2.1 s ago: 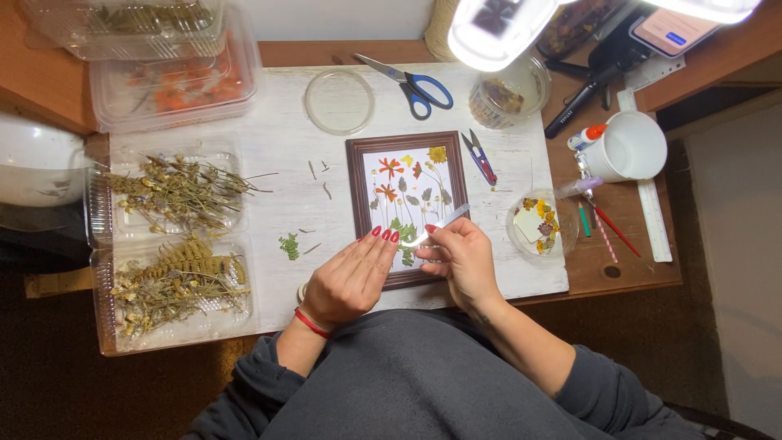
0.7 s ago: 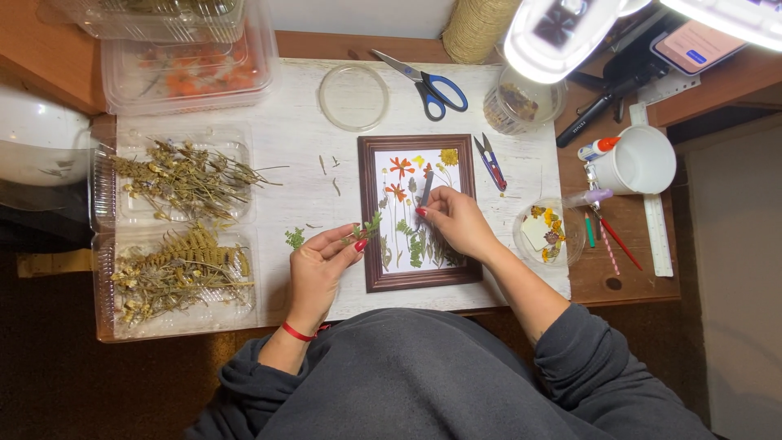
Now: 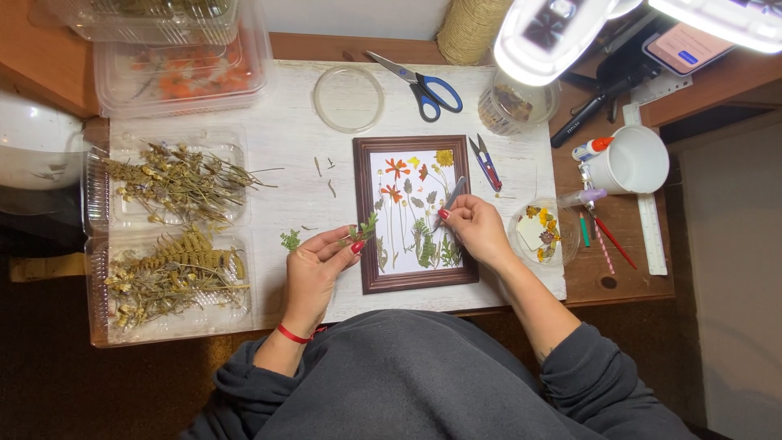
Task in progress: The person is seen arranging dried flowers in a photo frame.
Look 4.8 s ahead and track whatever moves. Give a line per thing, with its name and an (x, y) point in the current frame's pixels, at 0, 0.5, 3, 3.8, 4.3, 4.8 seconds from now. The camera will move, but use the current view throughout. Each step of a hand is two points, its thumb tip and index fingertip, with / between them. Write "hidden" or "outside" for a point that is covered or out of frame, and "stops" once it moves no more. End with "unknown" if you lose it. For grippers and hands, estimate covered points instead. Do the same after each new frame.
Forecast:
metal tweezers: (450, 202) (448, 203) (442, 203) (460, 207) stops
right hand: (446, 215)/(446, 214) (442, 217)/(442, 216) (437, 218)/(442, 216) (453, 220)/(452, 219) (458, 220)/(460, 225) (453, 220)/(452, 222)

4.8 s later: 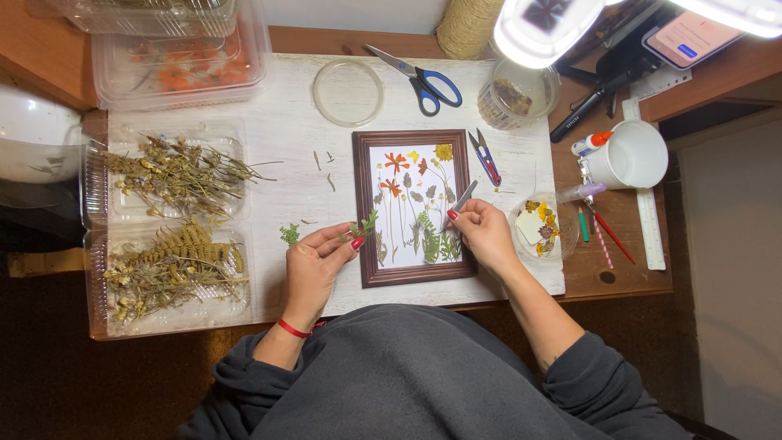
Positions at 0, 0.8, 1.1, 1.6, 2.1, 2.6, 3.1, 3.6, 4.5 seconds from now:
metal tweezers: (461, 204) (458, 208) (446, 220) (439, 224) (442, 192) (412, 193) (411, 195) (410, 194) (422, 194)
green pressed leaf sprig: (364, 226) (373, 238) (391, 239) (396, 242) (412, 231) stops
left hand: (354, 243)/(353, 224) (360, 247)/(362, 228) (372, 257)/(378, 240) (377, 267)/(384, 247) (369, 258)/(375, 241) (389, 282)/(398, 265) (394, 287)/(409, 264) stops
right hand: (453, 216)/(453, 219) (450, 220)/(454, 221) (442, 233)/(442, 234) (432, 228)/(433, 235) (435, 203)/(436, 203) (415, 207)/(417, 206) (413, 210)/(413, 208) (412, 210)/(413, 207) (419, 210)/(422, 206)

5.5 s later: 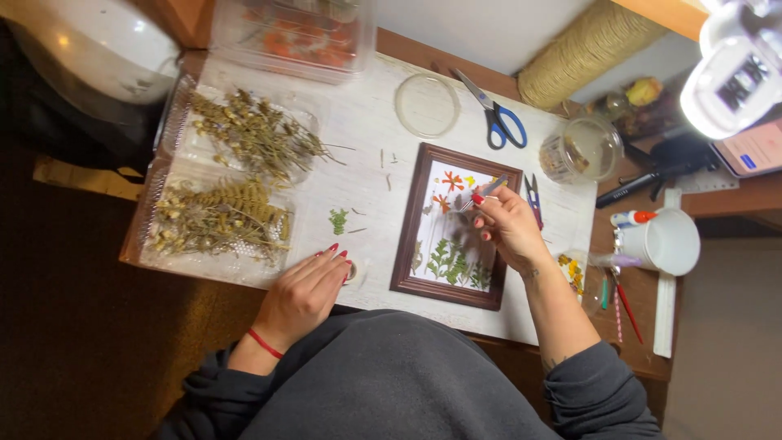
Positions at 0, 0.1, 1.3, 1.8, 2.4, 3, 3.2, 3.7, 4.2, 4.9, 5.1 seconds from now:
metal tweezers: (481, 196) (455, 194) (367, 197) (364, 186) (397, 186) (469, 227) (468, 232) stops
small green lobed leaf: (338, 225) (338, 225) (338, 225) (338, 225) (365, 218) (427, 252) (423, 258) stops
left hand: (340, 278)/(347, 265) (338, 278)/(341, 264) (350, 274)/(335, 245) (348, 274)/(334, 245) (346, 271)/(334, 245) (380, 291)/(382, 282) (400, 298)/(403, 287) (410, 300)/(419, 285) stops
right hand: (480, 201)/(479, 200) (455, 200)/(454, 201) (363, 209)/(366, 206) (357, 195)/(365, 192) (394, 195)/(394, 195) (462, 236)/(461, 235) (459, 241)/(459, 240) (455, 245)/(453, 243) stops

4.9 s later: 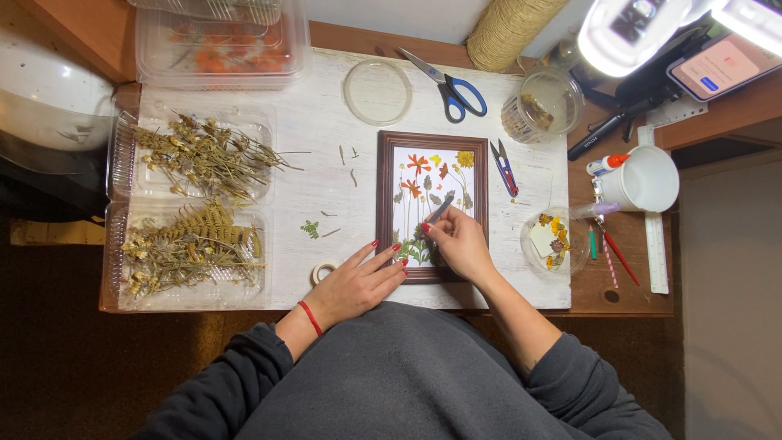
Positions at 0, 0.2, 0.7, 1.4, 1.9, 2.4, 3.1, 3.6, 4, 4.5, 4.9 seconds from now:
metal tweezers: (435, 216) (435, 215) (433, 197) (314, 191) (344, 174) (423, 195) (423, 196) (426, 196) (509, 187) (540, 264) (533, 269)
tiny green leaf piece: (310, 229) (310, 229) (310, 229) (308, 228) (332, 213) (412, 229) (413, 231) (414, 231) hidden hidden hidden
left hand: (389, 289)/(400, 274) (390, 288)/(401, 273) (380, 287)/(387, 265) (335, 283)/(310, 248) (333, 285)/(311, 251) (338, 282)/(317, 249) (340, 281)/(318, 248) (339, 281)/(318, 248) (340, 285)/(319, 245) (347, 286)/(313, 241) (355, 293)/(316, 248)
right hand: (428, 227)/(428, 226) (428, 227)/(428, 225) (424, 209)/(426, 208) (312, 200)/(322, 194) (343, 185)/(344, 182) (419, 207)/(416, 204) (416, 211)/(416, 209) (423, 207)/(424, 204) (502, 195)/(501, 195) (531, 265)/(526, 267) (528, 271)/(524, 269)

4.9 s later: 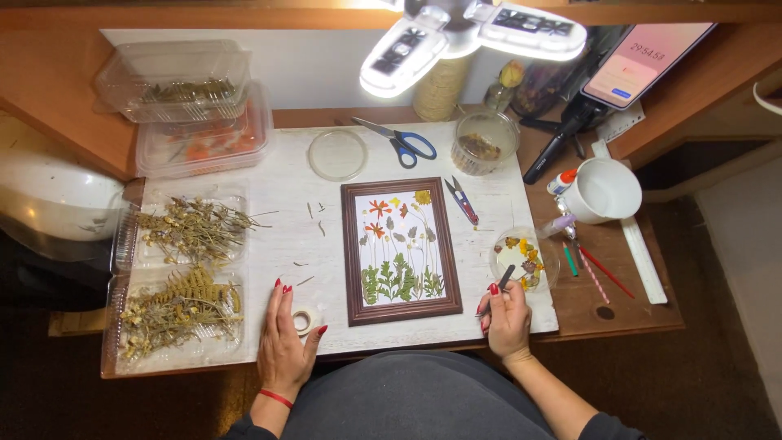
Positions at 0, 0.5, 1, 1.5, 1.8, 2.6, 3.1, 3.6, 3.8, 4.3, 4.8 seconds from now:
metal tweezers: (500, 286) (494, 295) (487, 286) (482, 287) (470, 284) (476, 283) (462, 247) (423, 223) (421, 223) (437, 237) (436, 241)
small roll of white tape: (302, 321) (302, 321) (302, 321) (302, 321) (308, 326) (327, 339) (307, 310) stops
left hand: (321, 327)/(285, 289) (329, 318)/(282, 288) (325, 318)/(290, 287) (309, 319)/(295, 290) (299, 326)/(296, 301) (323, 345)/(332, 322) (311, 317)/(308, 295) stops
right hand: (494, 289)/(492, 288) (482, 300)/(484, 296) (480, 294)/(479, 294) (476, 289)/(476, 290) (469, 292)/(471, 287) (470, 293)/(473, 290) (454, 254)/(451, 250) (419, 237)/(422, 230) (418, 237)/(422, 231) (435, 252)/(437, 249) (433, 254)/(434, 252)

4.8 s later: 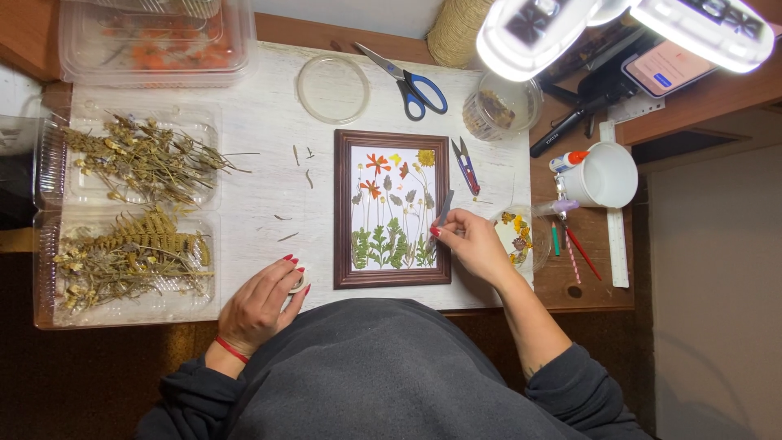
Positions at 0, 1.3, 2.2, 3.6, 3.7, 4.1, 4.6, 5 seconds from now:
metal tweezers: (442, 216) (412, 199) (418, 198) (424, 201) (427, 202) (436, 185) (330, 185) (306, 176)
long green pressed leaf sprig: (397, 243) (397, 243) (399, 245) (407, 246) (408, 247) (414, 229) (332, 223) (314, 221)
left hand: (303, 289)/(299, 270) (302, 291)/(297, 270) (301, 290)/(297, 270) (376, 285)/(378, 251) (381, 285)/(385, 249) (365, 281)/(366, 241) (292, 303)/(284, 270) (291, 299)/(284, 268)
right hand: (438, 231)/(438, 227) (409, 213)/(411, 208) (415, 214)/(412, 210) (421, 219)/(416, 216) (423, 220)/(417, 217) (429, 203)/(424, 202) (332, 194)/(333, 194) (310, 195)/(317, 188)

